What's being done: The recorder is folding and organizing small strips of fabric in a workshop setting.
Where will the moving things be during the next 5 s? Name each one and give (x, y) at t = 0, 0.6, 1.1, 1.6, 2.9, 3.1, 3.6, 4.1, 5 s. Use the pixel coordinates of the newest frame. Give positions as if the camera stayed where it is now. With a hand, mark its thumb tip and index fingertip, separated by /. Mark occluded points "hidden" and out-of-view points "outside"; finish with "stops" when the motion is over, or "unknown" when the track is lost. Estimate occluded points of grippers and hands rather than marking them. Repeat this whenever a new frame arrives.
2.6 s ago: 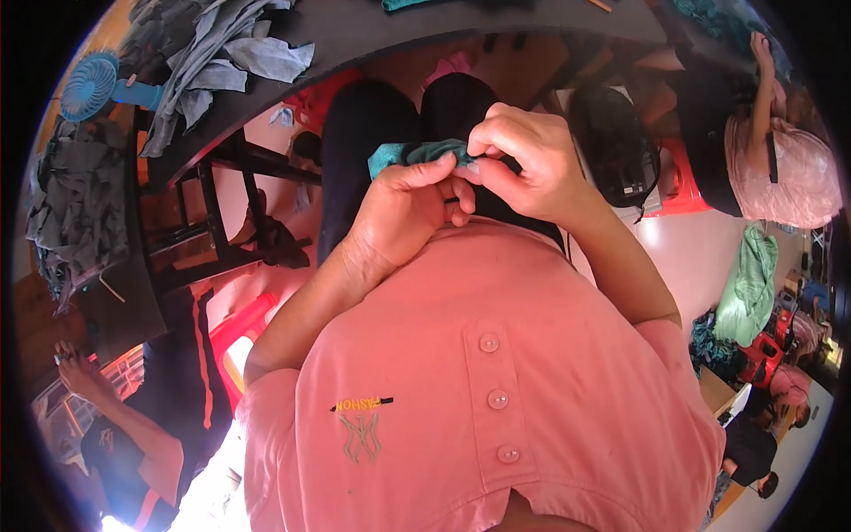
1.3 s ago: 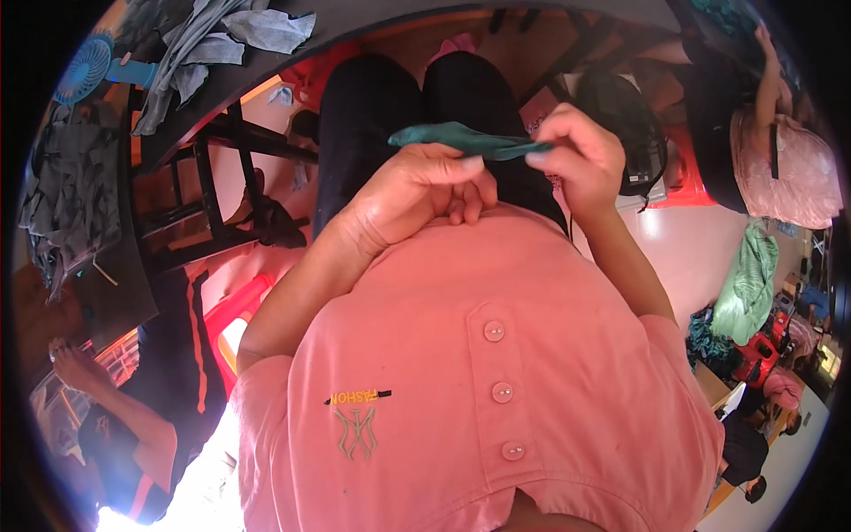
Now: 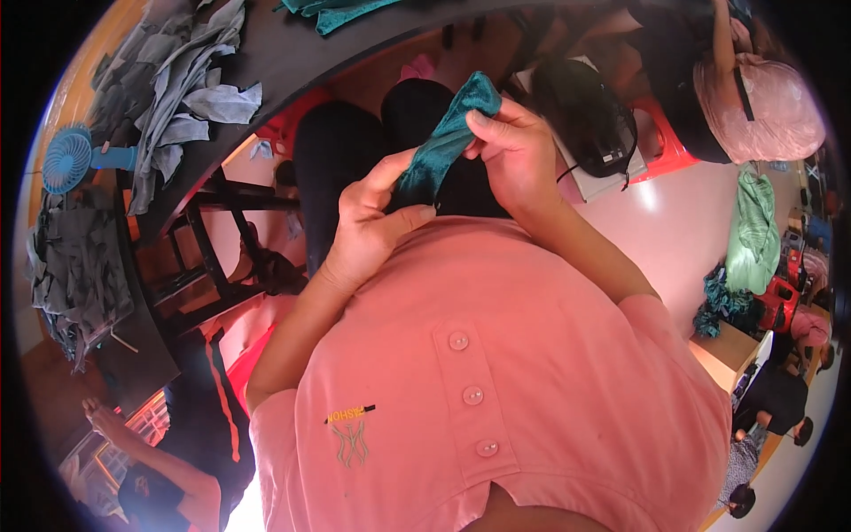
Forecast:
green velvet fabric strip: (445, 144) (478, 156) (461, 161) (476, 97) outside outside outside stops
green velvet strip with grey backing: hidden hidden hidden hidden hidden hidden (178, 18) (299, 84) (328, 98)
left hand: (430, 213)/(426, 145) (458, 177)/(441, 183) (433, 181)/(433, 178) (381, 115)/(401, 104) (324, 13)/outside (311, 24)/(305, 6) (221, 91)/(225, 80) (285, 84)/(304, 92) (331, 125)/(318, 131)
right hand: (475, 113)/(464, 109) (493, 135)/(508, 143) (473, 124)/(477, 131) (560, 29)/(540, 57) outside outside (188, 20)/(180, 14) (329, 93)/(293, 94) (335, 117)/(339, 114)

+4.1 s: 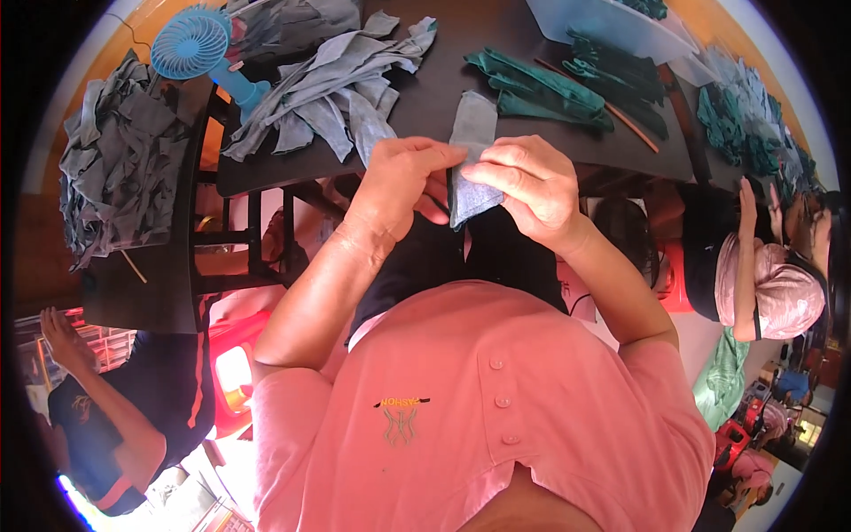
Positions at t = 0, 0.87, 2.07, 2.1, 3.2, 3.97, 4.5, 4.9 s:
green velvet strip with grey backing: (472, 157) (475, 175) (529, 192) (529, 192) (530, 179) (523, 163) (521, 174) (518, 180)
left hand: (458, 147)/(462, 160) (465, 198)/(455, 198) (518, 201)/(519, 198) (518, 203)/(520, 200) (515, 179)/(519, 171) (512, 161)/(518, 149) (504, 173)/(515, 166) (499, 180)/(521, 171)
right hand: (493, 183)/(476, 172) (474, 195)/(475, 192) (542, 199)/(539, 205) (542, 201)/(540, 206) (539, 195)/(535, 197) (529, 188)/(533, 191) (523, 193)/(531, 193) (527, 204)/(528, 204)

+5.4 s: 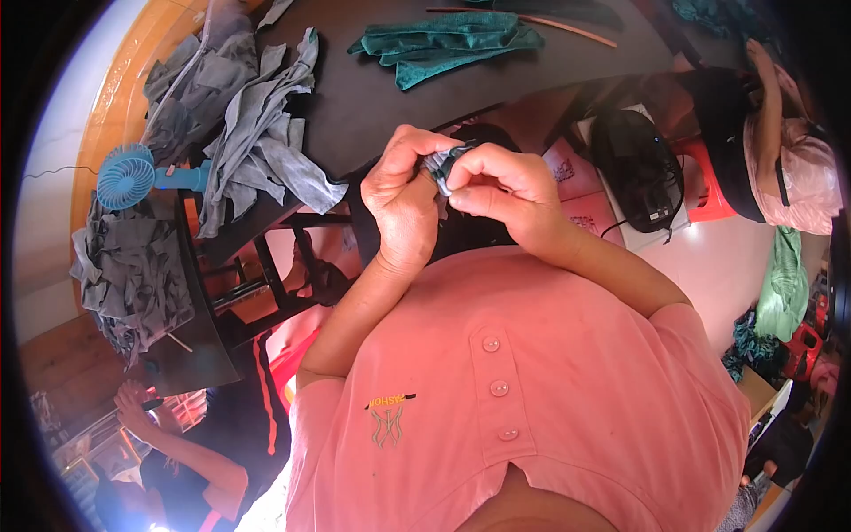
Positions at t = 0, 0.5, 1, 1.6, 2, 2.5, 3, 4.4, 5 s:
green velvet strip with grey backing: (443, 166) (447, 175) (455, 183) (454, 175) (456, 184) (467, 190) (475, 197) (449, 132) (502, 210)
left hand: (434, 164)/(450, 150) (431, 172)/(454, 153) (446, 179)/(459, 160) (440, 178)/(446, 161) (448, 186)/(464, 170) (460, 187)/(469, 173) (469, 193)/(481, 173) (450, 144)/(445, 134) (494, 225)/(505, 280)
right hand: (458, 200)/(462, 189) (467, 188)/(470, 176) (482, 163)/(470, 160) (471, 178)/(477, 169) (484, 179)/(485, 170) (493, 172)/(492, 172) (494, 176)/(496, 146) (469, 118)/(459, 108) (406, 173)/(412, 176)

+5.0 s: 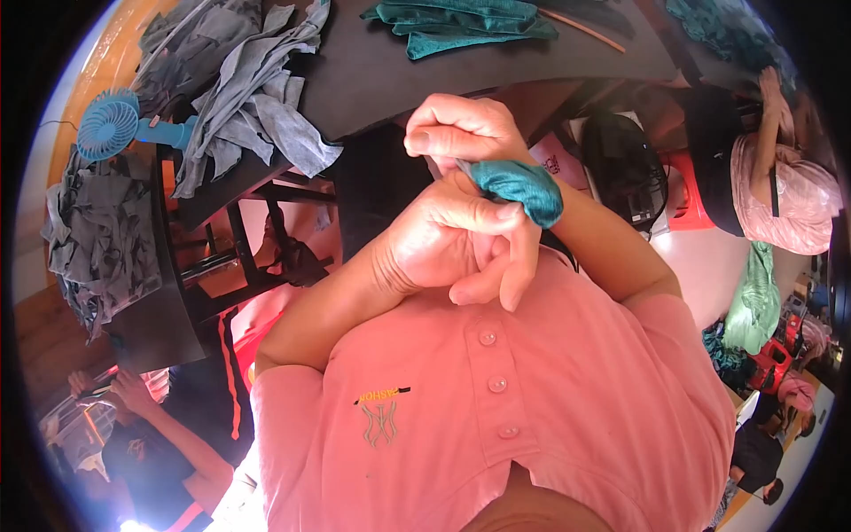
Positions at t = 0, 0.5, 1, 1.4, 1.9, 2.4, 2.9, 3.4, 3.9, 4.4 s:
green velvet strip with grey backing: (512, 186) (458, 112) (454, 111) (410, 112) (437, 127) (451, 161) (464, 143) (409, 117) (486, 165) (470, 145)
left hand: (511, 197)/(511, 257) (423, 104)/(499, 164) (461, 114)/(506, 149) (399, 98)/(447, 129) (474, 141)/(482, 198) (469, 181)/(477, 218) (413, 124)/(473, 229) (383, 106)/(439, 176) (444, 157)/(450, 255) (414, 127)/(439, 238)
right hand: (412, 140)/(415, 146) (517, 111)/(522, 88) (522, 122)/(529, 112) (534, 142)/(548, 127) (503, 131)/(496, 117) (501, 166)/(491, 156) (519, 163)/(525, 140) (536, 177)/(542, 150) (573, 55)/(568, 66) (500, 167)/(523, 135)

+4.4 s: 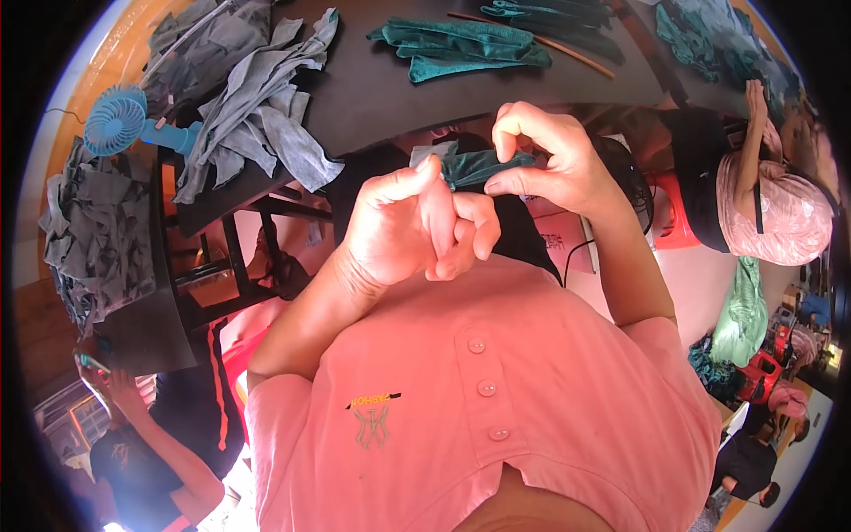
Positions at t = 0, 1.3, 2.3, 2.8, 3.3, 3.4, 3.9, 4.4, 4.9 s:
green velvet strip with grey backing: (468, 166) (459, 227) (531, 216) (499, 198) (515, 190) (513, 187) (496, 191) (493, 195) (513, 181)
left hand: (416, 148)/(437, 253) (432, 267)/(476, 277) (365, 209)/(402, 208) (492, 209)/(483, 201) (502, 206)/(496, 174) (499, 204)/(494, 170) (473, 193)/(477, 174) (473, 199)/(481, 177) (487, 194)/(492, 178)
right hand: (494, 188)/(517, 158) (508, 226)/(527, 234) (538, 226)/(570, 231) (510, 242)/(543, 226) (512, 244)/(544, 233) (506, 243)/(537, 234) (478, 244)/(488, 234) (522, 164)/(509, 184) (537, 162)/(548, 182)

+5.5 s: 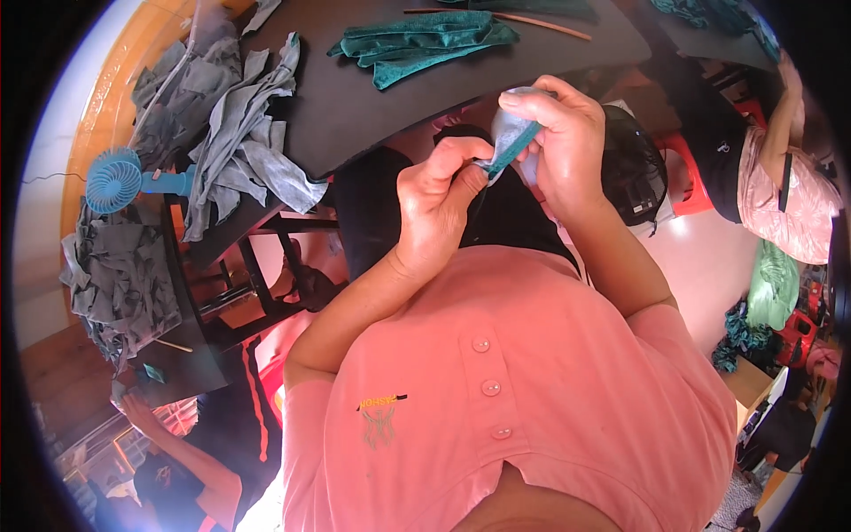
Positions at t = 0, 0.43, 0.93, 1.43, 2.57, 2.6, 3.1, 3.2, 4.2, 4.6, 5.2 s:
green velvet strip with grey backing: (503, 150) (463, 138) (459, 162) (449, 165) (459, 186) (460, 186) (462, 188) (458, 184) (471, 200) (475, 202) (448, 177)
left hand: (486, 169)/(486, 158) (450, 160)/(458, 138) (451, 172)/(452, 160) (446, 179)/(446, 168) (453, 193)/(462, 176) (453, 193)/(464, 175) (460, 196)/(473, 180) (458, 194)/(467, 179) (471, 202)/(479, 187) (477, 201)/(487, 186) (448, 182)/(456, 166)
right hand: (513, 92)/(516, 112) (473, 154)/(481, 147) (466, 179)/(481, 173) (467, 185)/(477, 174) (474, 199)/(483, 191) (477, 195)/(485, 186) (472, 213)/(480, 202) (470, 213)/(479, 204) (495, 186)/(492, 180) (499, 186)/(502, 180) (479, 187)/(485, 169)

